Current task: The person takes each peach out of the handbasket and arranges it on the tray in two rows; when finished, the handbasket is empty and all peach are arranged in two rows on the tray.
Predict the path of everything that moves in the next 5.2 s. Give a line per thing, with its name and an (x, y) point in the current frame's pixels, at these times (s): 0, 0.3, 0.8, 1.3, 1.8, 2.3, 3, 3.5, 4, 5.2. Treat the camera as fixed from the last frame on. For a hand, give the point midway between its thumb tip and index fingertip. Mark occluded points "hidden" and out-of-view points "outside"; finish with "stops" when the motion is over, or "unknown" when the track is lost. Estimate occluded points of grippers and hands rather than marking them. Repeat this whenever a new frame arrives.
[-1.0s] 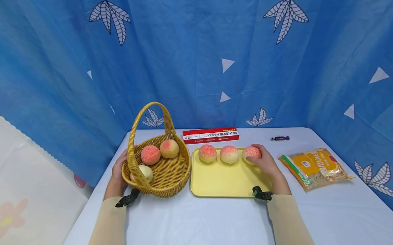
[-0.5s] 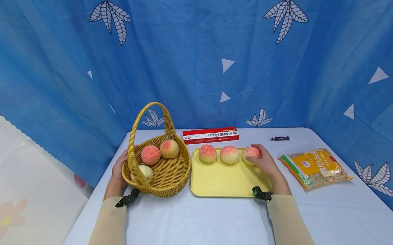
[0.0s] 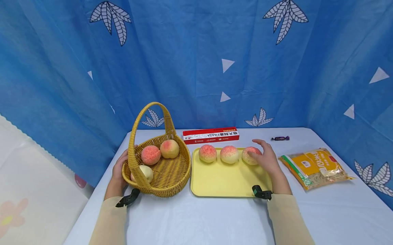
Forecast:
right hand: (252, 146) (251, 144) (246, 141) (233, 143) (219, 147) (206, 151) (181, 161) (167, 166) (156, 169) (138, 175)

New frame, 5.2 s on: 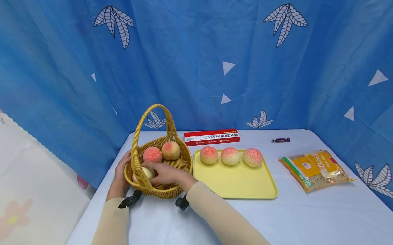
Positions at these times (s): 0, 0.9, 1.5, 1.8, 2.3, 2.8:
pale cream peach with pink blush: (144, 175) (147, 175) (147, 173) (148, 170) (149, 162) (152, 158)
right hand: (140, 175) (144, 177) (142, 174) (142, 171) (144, 162) (147, 157)

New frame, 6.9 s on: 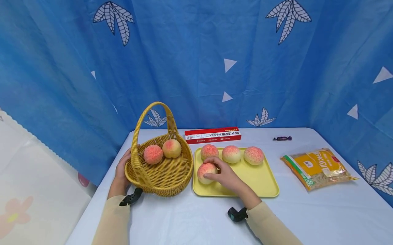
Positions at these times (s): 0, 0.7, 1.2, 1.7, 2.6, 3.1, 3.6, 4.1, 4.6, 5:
right hand: (203, 170) (204, 172) (205, 172) (205, 169) (193, 157) (178, 151) (170, 147) stops

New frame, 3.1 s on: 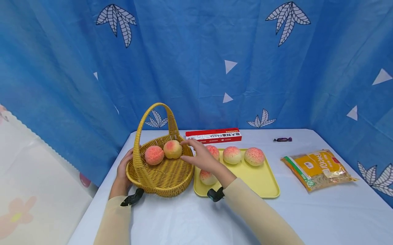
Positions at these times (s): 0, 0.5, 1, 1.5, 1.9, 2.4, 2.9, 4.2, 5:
yellow-orange peach with red spot: (173, 150) (172, 150) (173, 149) (172, 150) (172, 150) (173, 153) (174, 154) (174, 151) (172, 159)
right hand: (179, 151) (171, 147) (170, 145) (171, 146) (171, 147) (170, 150) (171, 153) (172, 150) (169, 158)

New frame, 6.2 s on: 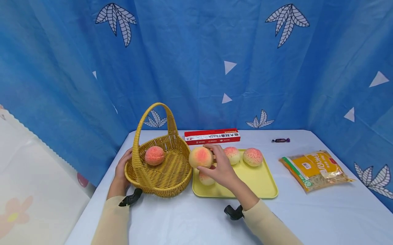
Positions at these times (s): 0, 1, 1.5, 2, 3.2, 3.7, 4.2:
yellow-orange peach with red spot: (201, 159) (228, 162) (233, 168) (233, 172) stops
right hand: (200, 157) (227, 160) (231, 167) (231, 173) (232, 173) (233, 172) (235, 166)

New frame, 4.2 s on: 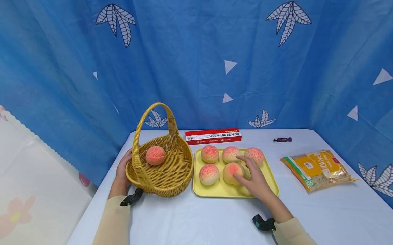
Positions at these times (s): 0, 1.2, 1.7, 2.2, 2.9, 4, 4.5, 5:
reddish-pink peach: (155, 155) (155, 155) (155, 155) (155, 155) (156, 156) (157, 157) (159, 160) (160, 162)
right hand: (235, 166) (204, 158) (183, 158) (167, 156) (156, 156) (155, 158) (160, 158) (159, 158)

